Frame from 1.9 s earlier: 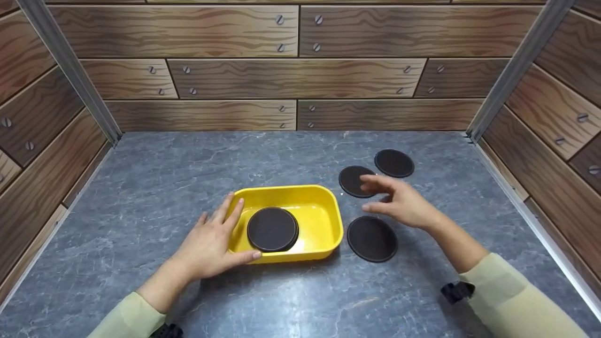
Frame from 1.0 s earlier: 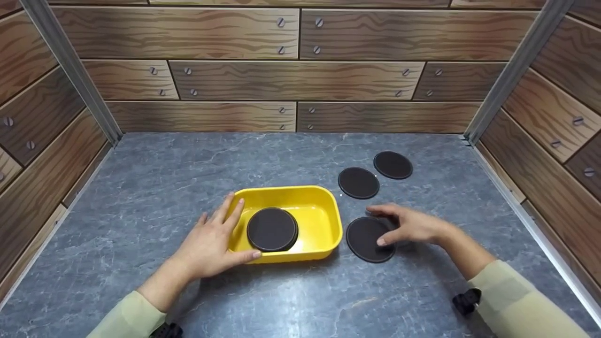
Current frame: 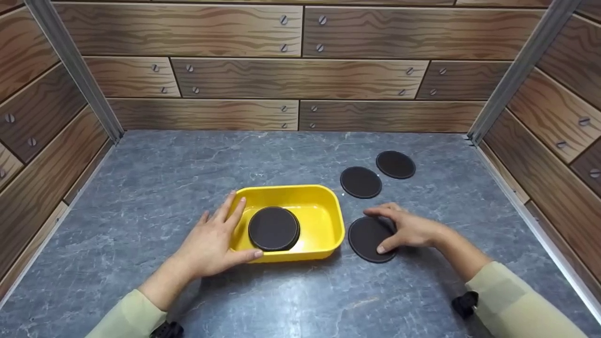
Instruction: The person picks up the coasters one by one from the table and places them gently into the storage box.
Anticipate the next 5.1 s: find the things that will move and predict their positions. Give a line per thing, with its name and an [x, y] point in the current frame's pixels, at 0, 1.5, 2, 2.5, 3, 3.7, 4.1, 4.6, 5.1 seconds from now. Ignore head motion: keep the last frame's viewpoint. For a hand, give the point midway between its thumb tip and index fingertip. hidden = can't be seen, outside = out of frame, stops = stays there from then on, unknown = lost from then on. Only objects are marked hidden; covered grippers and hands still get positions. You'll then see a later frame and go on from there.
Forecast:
round black coaster: [374, 238] [376, 238] [376, 238] [377, 238] [380, 238] [388, 217] [381, 201] [354, 194] [318, 196]
right hand: [377, 233] [380, 235] [381, 234] [382, 229] [390, 231] [404, 210] [399, 194] [373, 189] [339, 192]

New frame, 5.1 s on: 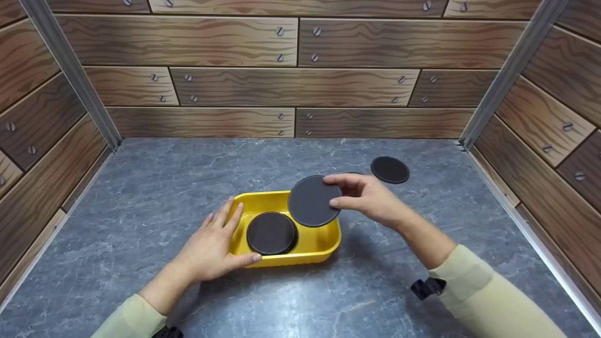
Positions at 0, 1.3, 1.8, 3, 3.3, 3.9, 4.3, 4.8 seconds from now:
round black coaster: [315, 201] [278, 223] [271, 231] stops
right hand: [335, 197] [296, 218] [293, 226] [398, 155] [406, 156] [409, 169] [405, 172] [403, 174]

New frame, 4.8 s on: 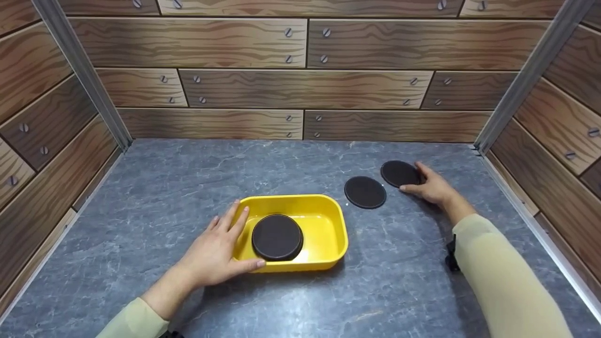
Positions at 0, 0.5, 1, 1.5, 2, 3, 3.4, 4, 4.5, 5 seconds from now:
round black coaster: [401, 175] [401, 175] [400, 177] [398, 180] [400, 189] [409, 195] [388, 191] [356, 195] [326, 206] [301, 215]
right hand: [414, 179] [412, 177] [408, 182] [404, 185] [404, 191] [417, 194] [400, 190] [371, 196] [342, 208] [316, 216]

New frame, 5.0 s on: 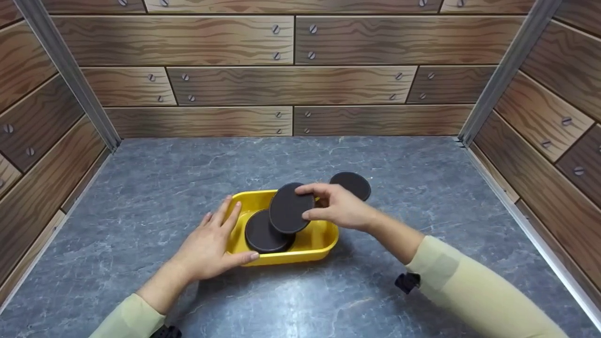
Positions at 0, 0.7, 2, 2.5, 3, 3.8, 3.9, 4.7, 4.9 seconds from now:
round black coaster: [292, 207] [275, 223] [263, 232] stops
right hand: [307, 208] [293, 223] [335, 179] [358, 176] [363, 183] [362, 187] stops

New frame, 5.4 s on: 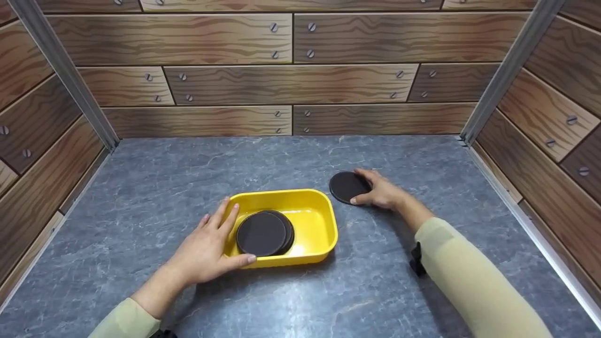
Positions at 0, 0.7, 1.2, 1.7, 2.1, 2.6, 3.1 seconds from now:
round black coaster: [350, 188] [352, 187] [358, 187] [349, 173] [315, 188] [284, 211] [267, 223]
right hand: [360, 189] [361, 187] [369, 183] [364, 169] [333, 184] [303, 205] [286, 216]

